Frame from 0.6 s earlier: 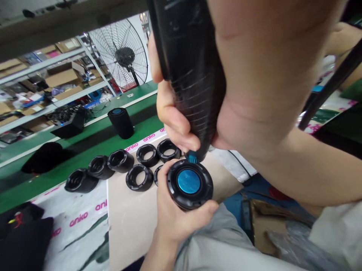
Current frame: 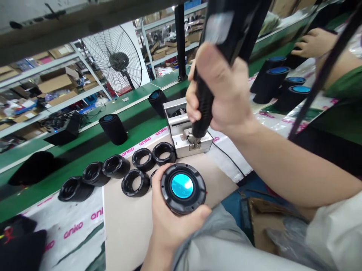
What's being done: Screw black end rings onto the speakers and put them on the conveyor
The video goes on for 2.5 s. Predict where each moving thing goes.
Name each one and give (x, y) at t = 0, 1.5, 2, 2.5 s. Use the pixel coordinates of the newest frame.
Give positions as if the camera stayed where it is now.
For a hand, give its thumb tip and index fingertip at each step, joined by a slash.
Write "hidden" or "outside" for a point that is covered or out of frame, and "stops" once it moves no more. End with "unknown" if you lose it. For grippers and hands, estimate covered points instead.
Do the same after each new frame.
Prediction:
black cylindrical speaker with blue center and end ring: (183, 189) (180, 185) (175, 186) (181, 187)
left hand: (210, 202)/(171, 166) (208, 202)/(168, 164) (207, 201)/(170, 165) (204, 201)/(161, 161)

